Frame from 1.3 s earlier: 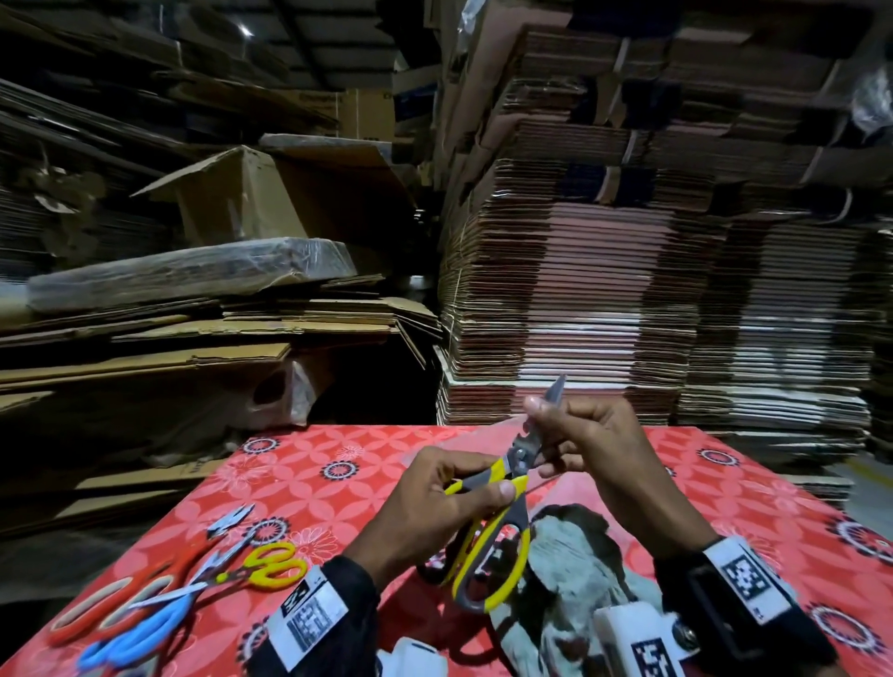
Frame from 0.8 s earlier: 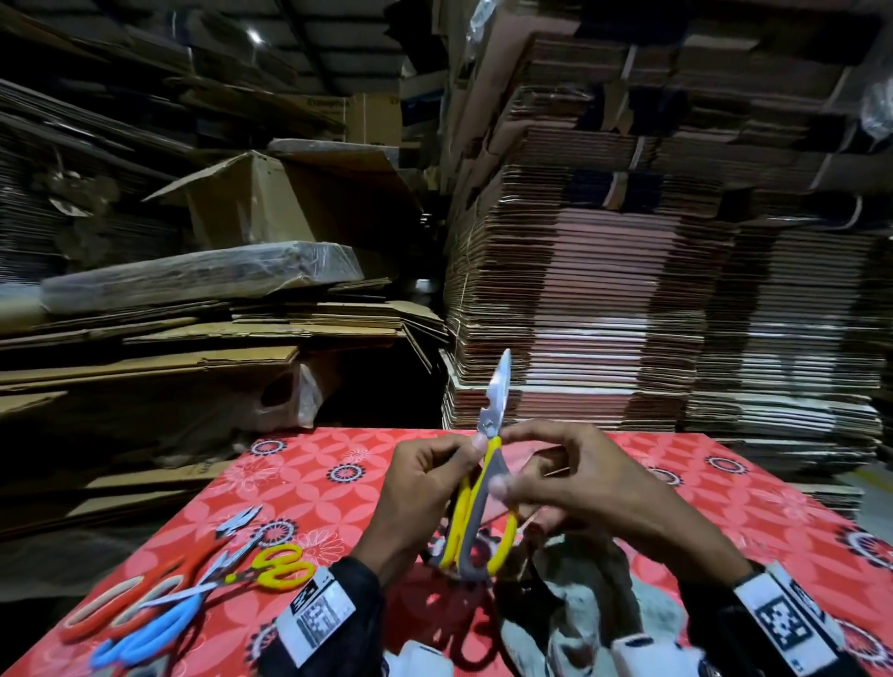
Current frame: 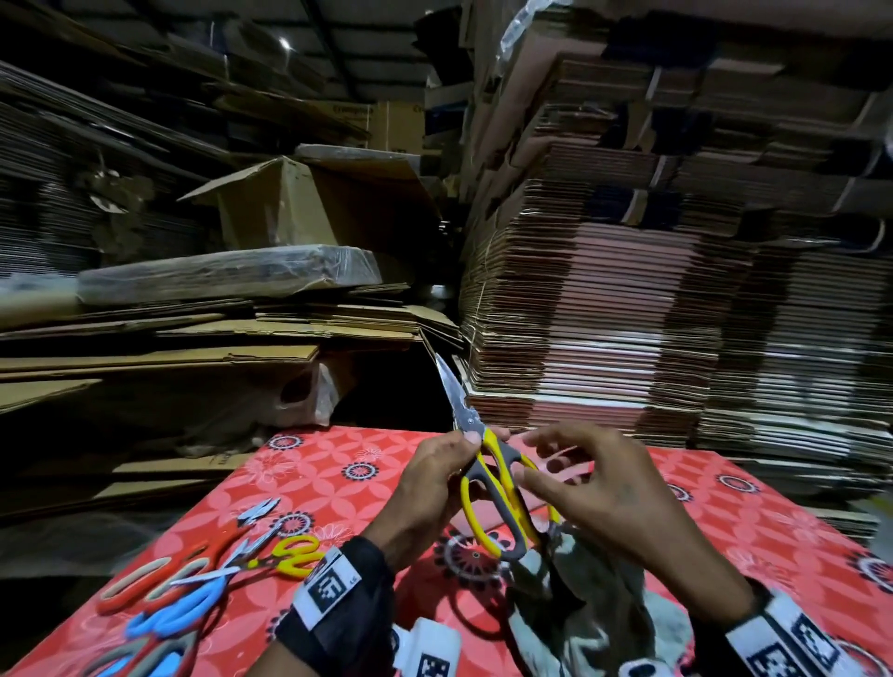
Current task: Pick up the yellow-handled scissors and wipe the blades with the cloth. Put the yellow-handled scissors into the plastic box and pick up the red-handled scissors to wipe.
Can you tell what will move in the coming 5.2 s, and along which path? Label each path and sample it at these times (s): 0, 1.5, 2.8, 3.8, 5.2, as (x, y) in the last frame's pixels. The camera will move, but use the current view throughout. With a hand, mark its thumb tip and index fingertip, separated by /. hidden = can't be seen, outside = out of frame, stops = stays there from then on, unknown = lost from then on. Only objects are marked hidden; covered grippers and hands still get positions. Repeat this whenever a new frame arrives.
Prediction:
large yellow and grey scissors: (484, 458) (642, 436) (578, 469) (588, 502) (588, 502)
clear plastic box: (558, 468) (559, 480) (588, 491) stops
left hand: (485, 434)/(506, 441) (532, 518)/(534, 496) (541, 477)/(546, 465) (527, 486)/(537, 485) (416, 484)/(419, 490)
right hand: (519, 471)/(521, 450) (662, 443)/(659, 449) (604, 472)/(609, 476) (610, 477)/(621, 477) (478, 479)/(475, 479)

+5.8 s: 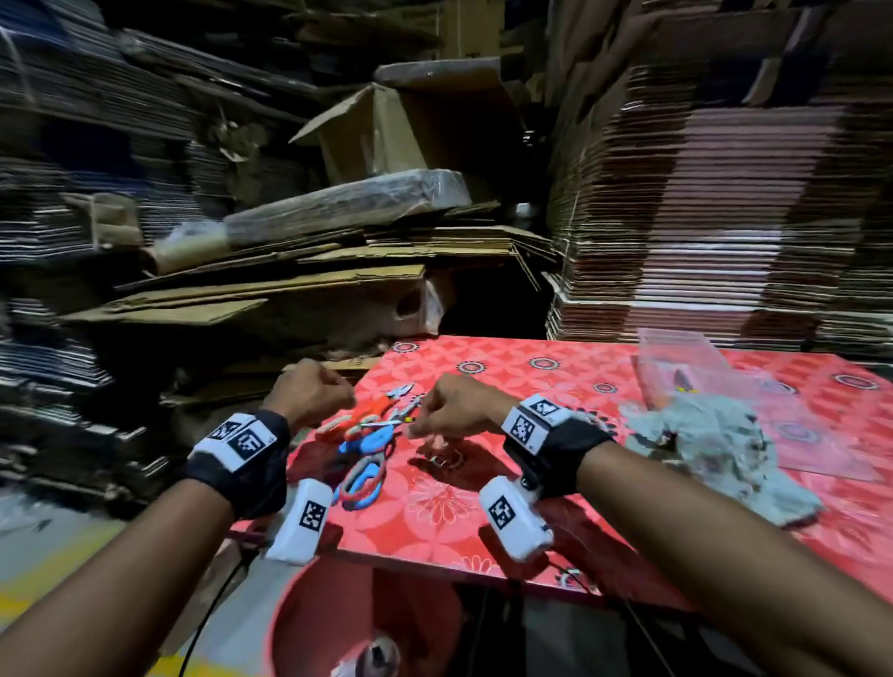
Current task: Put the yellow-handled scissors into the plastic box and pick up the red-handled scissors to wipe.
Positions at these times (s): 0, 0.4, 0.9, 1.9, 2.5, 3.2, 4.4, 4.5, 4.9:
red-handled scissors: (366, 412) (369, 415) (375, 415) (402, 357) (481, 330) (543, 324) (579, 321) (578, 322) (571, 321)
grey-green cloth: (719, 449) (719, 449) (719, 449) (719, 449) (719, 449) (719, 449) (664, 392) (653, 388) (631, 376)
left hand: (358, 401)/(353, 405) (341, 419)/(344, 427) (344, 439)/(333, 438) (384, 375)/(384, 377) (466, 337)/(445, 369) (561, 311)/(572, 318) (592, 316)/(600, 323) (591, 318)/(594, 326) (587, 314)/(593, 319)
right hand: (410, 432)/(422, 436) (378, 420)/(400, 430) (391, 421)/(405, 424) (420, 367)/(426, 388) (507, 366)/(519, 386) (567, 361)/(579, 382) (656, 329)/(651, 317) (645, 324)/(640, 312) (616, 310)/(628, 296)

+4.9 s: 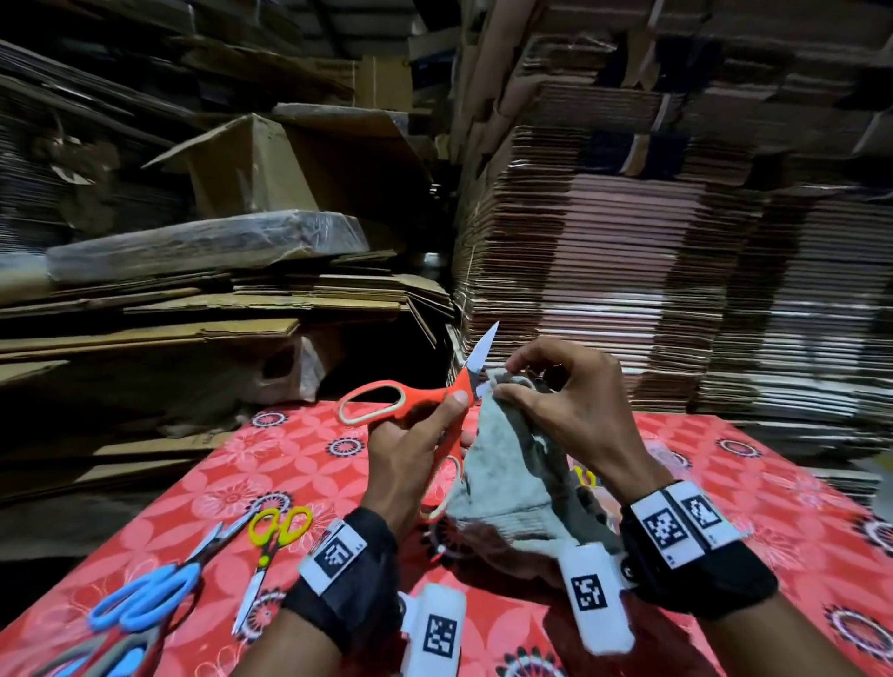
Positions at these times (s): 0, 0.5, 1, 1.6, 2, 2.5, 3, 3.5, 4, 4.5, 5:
red-handled scissors: (453, 396) (452, 399) (460, 398) (464, 401) (465, 402) (464, 401) (464, 400) (464, 396) (461, 395) (438, 394) (426, 425)
grey-green cloth: (513, 482) (508, 496) (510, 498) (521, 489) (519, 497) (521, 498) (528, 494) (535, 486) (544, 482) (529, 474) (508, 505)
left hand: (463, 396)/(469, 404) (464, 398)/(467, 415) (472, 391)/(484, 421) (476, 392)/(489, 428) (479, 393)/(493, 424) (476, 392)/(486, 425) (472, 393)/(490, 427) (475, 386)/(487, 423) (483, 384)/(486, 413) (445, 374)/(464, 404) (404, 378)/(455, 444)
right hand: (496, 392)/(509, 376) (479, 412)/(488, 390) (502, 396)/(499, 383) (524, 387)/(525, 382) (508, 393)/(507, 384) (508, 391)/(509, 381) (511, 387)/(509, 381) (533, 371)/(534, 363) (549, 365)/(549, 361) (555, 372)/(552, 354) (495, 400)/(490, 388)

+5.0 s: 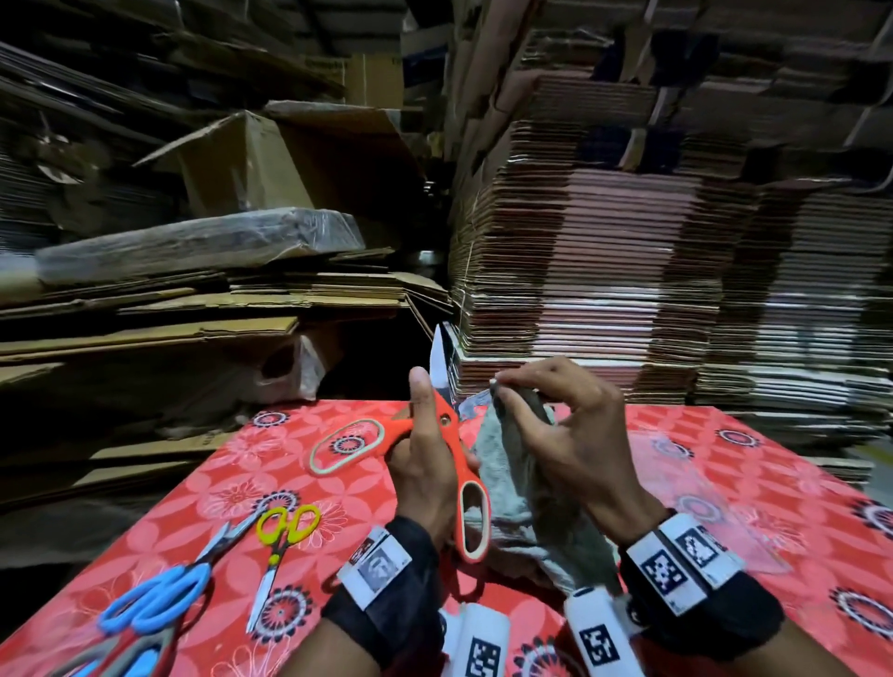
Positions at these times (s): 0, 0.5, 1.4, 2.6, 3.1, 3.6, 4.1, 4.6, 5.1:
red-handled scissors: (437, 419) (421, 423) (456, 387) (475, 388) (473, 388) (478, 388) (456, 392) (469, 401) (471, 400)
grey-green cloth: (523, 496) (529, 515) (541, 495) (544, 497) (553, 494) (562, 486) (551, 484) (554, 501) (547, 504)
left hand: (413, 372)/(466, 437) (380, 361)/(426, 424) (463, 386)/(487, 408) (488, 396)/(496, 399) (487, 396)/(496, 398) (491, 397)/(505, 403) (479, 396)/(483, 402) (496, 406)/(500, 409) (493, 404)/(497, 405)
right hand: (505, 392)/(500, 380) (478, 418)/(473, 395) (505, 394)/(508, 376) (520, 379)/(521, 374) (525, 378)/(530, 369) (546, 361)/(547, 354) (533, 371)/(530, 346) (531, 379)/(542, 383) (512, 393)/(515, 376)

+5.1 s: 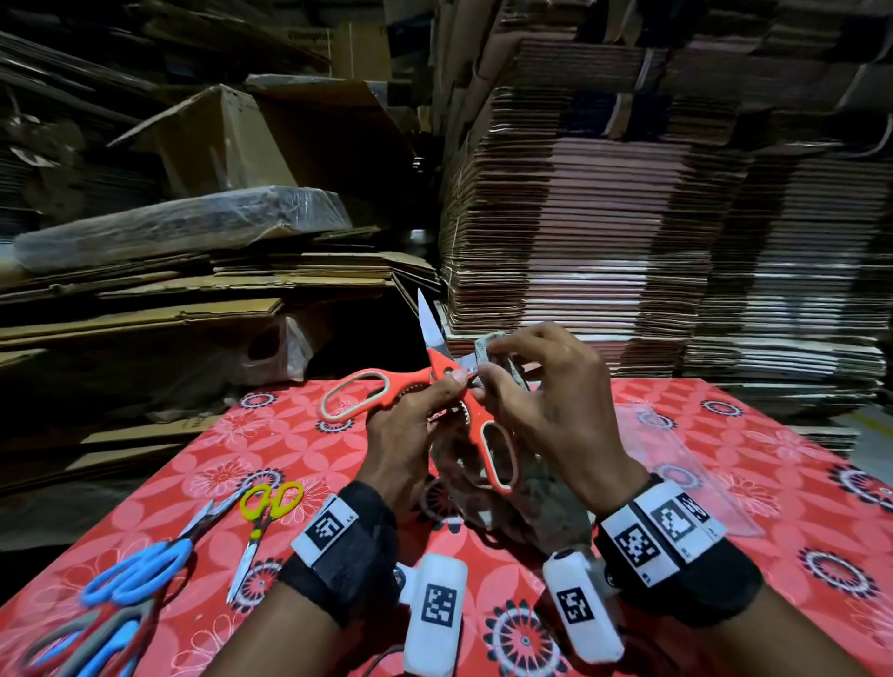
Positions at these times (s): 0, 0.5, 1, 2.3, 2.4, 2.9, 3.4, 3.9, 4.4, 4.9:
red-handled scissors: (444, 374) (449, 361) (471, 323) (450, 238) (441, 241) (439, 257) (457, 247) (496, 223) (523, 229) (481, 240)
grey-green cloth: (519, 475) (524, 458) (525, 400) (519, 252) (507, 255) (495, 261) (511, 253) (561, 237) (607, 237) (556, 242)
left hand: (466, 377)/(470, 378) (469, 366)/(473, 367) (492, 331)/(499, 332) (470, 241)/(470, 246) (457, 248)/(465, 247) (452, 271)/(442, 260) (466, 268)/(455, 248) (511, 243)/(518, 219) (542, 237)/(544, 240) (497, 243)/(500, 255)
right hand: (484, 366)/(488, 350) (503, 345)/(499, 336) (516, 318)/(513, 302) (506, 230)/(496, 217) (487, 238)/(477, 228) (488, 238)/(484, 226) (517, 231)/(511, 216) (531, 219)/(523, 208) (576, 211)/(574, 200) (526, 221)/(522, 212)

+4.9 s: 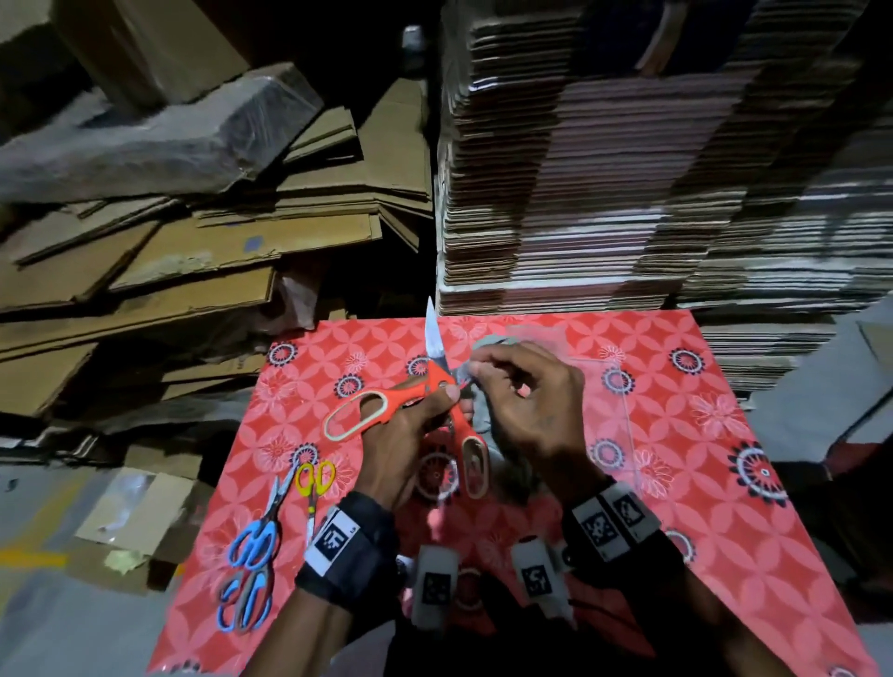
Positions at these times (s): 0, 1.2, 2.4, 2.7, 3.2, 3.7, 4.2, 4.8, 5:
red-handled scissors: (437, 381) (368, 343) (356, 362) (366, 357) (358, 359) (353, 360) (355, 352) (370, 347) (365, 343)
grey-green cloth: (495, 422) (471, 386) (433, 441) (444, 439) (436, 504) (445, 509) (433, 426) (387, 414) (379, 406)
left hand: (450, 394)/(454, 393) (374, 348)/(388, 350) (365, 362)/(378, 366) (375, 362)/(383, 365) (373, 365)/(380, 374) (374, 368)/(379, 379) (361, 338)/(376, 366) (368, 323)/(385, 364) (362, 324)/(374, 360)
right hand: (478, 367)/(474, 363) (506, 322)/(492, 316) (448, 431)/(459, 430) (467, 418)/(488, 421) (449, 425)/(468, 418) (449, 470)/(452, 450) (463, 371)/(446, 375) (402, 339)/(398, 333) (395, 353)/(385, 340)

